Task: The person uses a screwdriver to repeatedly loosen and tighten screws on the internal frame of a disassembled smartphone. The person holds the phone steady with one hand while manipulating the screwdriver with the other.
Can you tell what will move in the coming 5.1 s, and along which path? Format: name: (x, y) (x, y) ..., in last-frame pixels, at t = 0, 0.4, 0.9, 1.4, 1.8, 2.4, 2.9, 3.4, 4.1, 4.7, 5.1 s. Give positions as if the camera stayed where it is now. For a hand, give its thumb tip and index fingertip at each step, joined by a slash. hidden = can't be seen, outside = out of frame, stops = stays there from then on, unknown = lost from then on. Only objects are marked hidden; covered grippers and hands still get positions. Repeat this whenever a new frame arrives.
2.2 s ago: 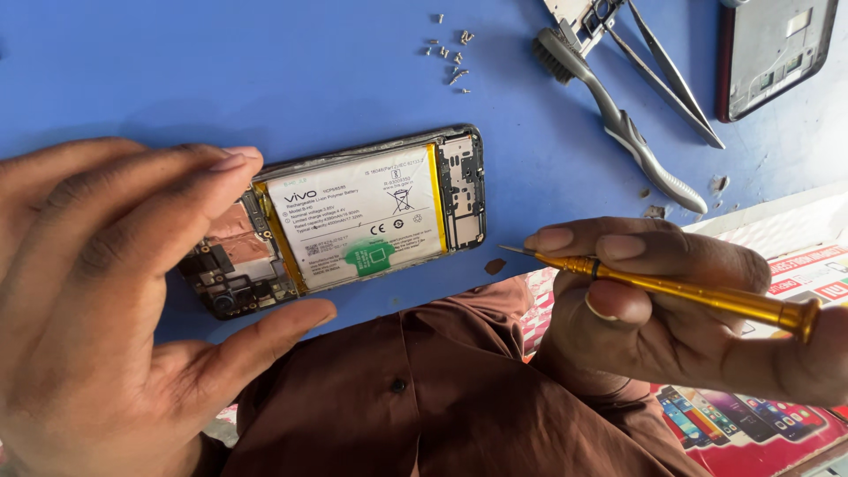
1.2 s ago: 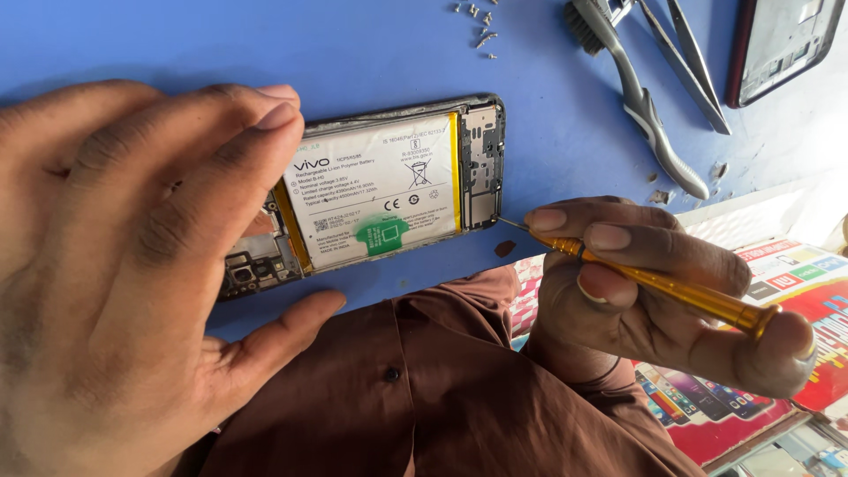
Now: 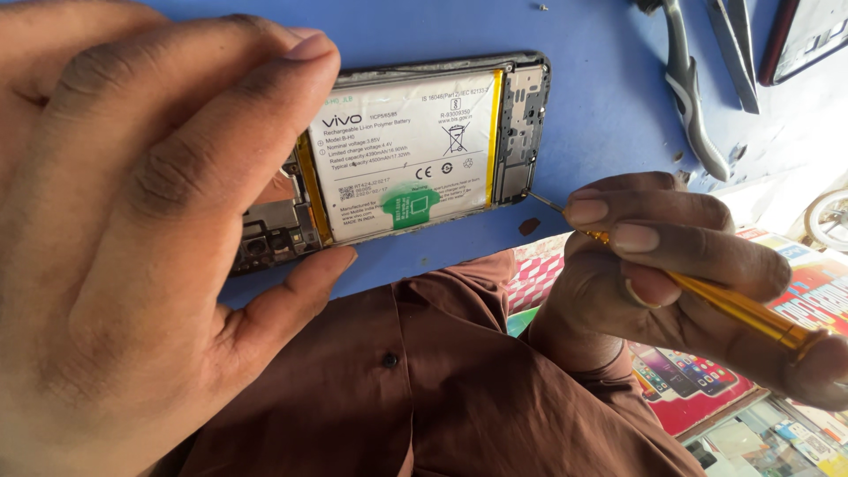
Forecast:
gold precision screwdriver: (682, 280) (688, 259) (674, 250) (655, 240) (657, 264) hidden hidden hidden (654, 211) (630, 220) (633, 206)
left hand: (320, 232)/(323, 66) (318, 236)/(320, 69) (326, 216)/(310, 54) (335, 215)/(295, 52) (335, 209)/(302, 41) (255, 159)/(216, 28) (181, 27)/outside (213, 119)/outside (340, 221)/(301, 63) (337, 220)/(292, 76) (333, 216)/(298, 66)
right hand: (664, 278)/outside (642, 262)/outside (637, 245)/(817, 259) (563, 230)/(806, 287) (563, 245)/(772, 284) (478, 250)/(585, 240) (461, 219)/(575, 217) (461, 236)/(593, 207) (552, 228)/(829, 204) (541, 229)/(769, 226) (529, 202)/(802, 199)

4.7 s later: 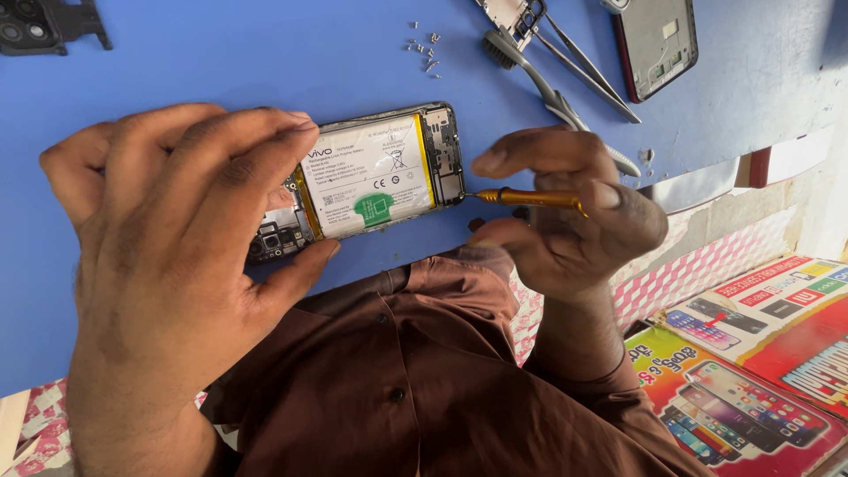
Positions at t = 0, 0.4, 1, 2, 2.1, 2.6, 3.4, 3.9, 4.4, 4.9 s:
gold precision screwdriver: (533, 197) (533, 187) hidden hidden hidden (545, 183) (566, 155) (548, 155) (544, 161) (547, 172)
left hand: (341, 249)/(300, 144) (337, 245)/(302, 136) (222, 129)/(225, 112) (246, 164)/(229, 98) (258, 211)/(238, 125) (332, 258)/(295, 148) (327, 259)/(292, 158) (332, 249)/(295, 149) (337, 254)/(299, 147) (340, 254)/(301, 143)
right hand: (488, 225)/(593, 170) (476, 208)/(604, 150) (441, 221)/(500, 188) (439, 214)/(503, 165) (445, 201)/(496, 172) (488, 207)/(624, 150) (520, 166)/(673, 126) (495, 170)/(637, 112) (501, 170)/(638, 122) (498, 180)/(636, 139)

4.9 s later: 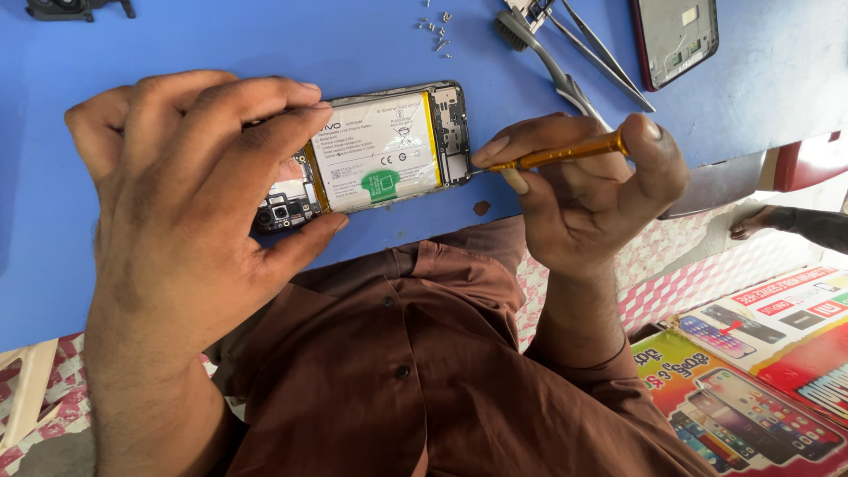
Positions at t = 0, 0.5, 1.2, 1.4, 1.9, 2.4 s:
gold precision screwdriver: (556, 155) (580, 131) (586, 114) (590, 108) (586, 112) (570, 105)
left hand: (349, 232)/(315, 120) (344, 225)/(306, 130) (432, 207)/(422, 181) (442, 177)/(448, 162) (434, 162)/(431, 167) (364, 33)/(381, 40)
right hand: (507, 164)/(646, 121) (529, 142)/(694, 79) (546, 121)/(700, 60) (552, 109)/(703, 54) (549, 116)/(692, 53) (533, 102)/(673, 33)

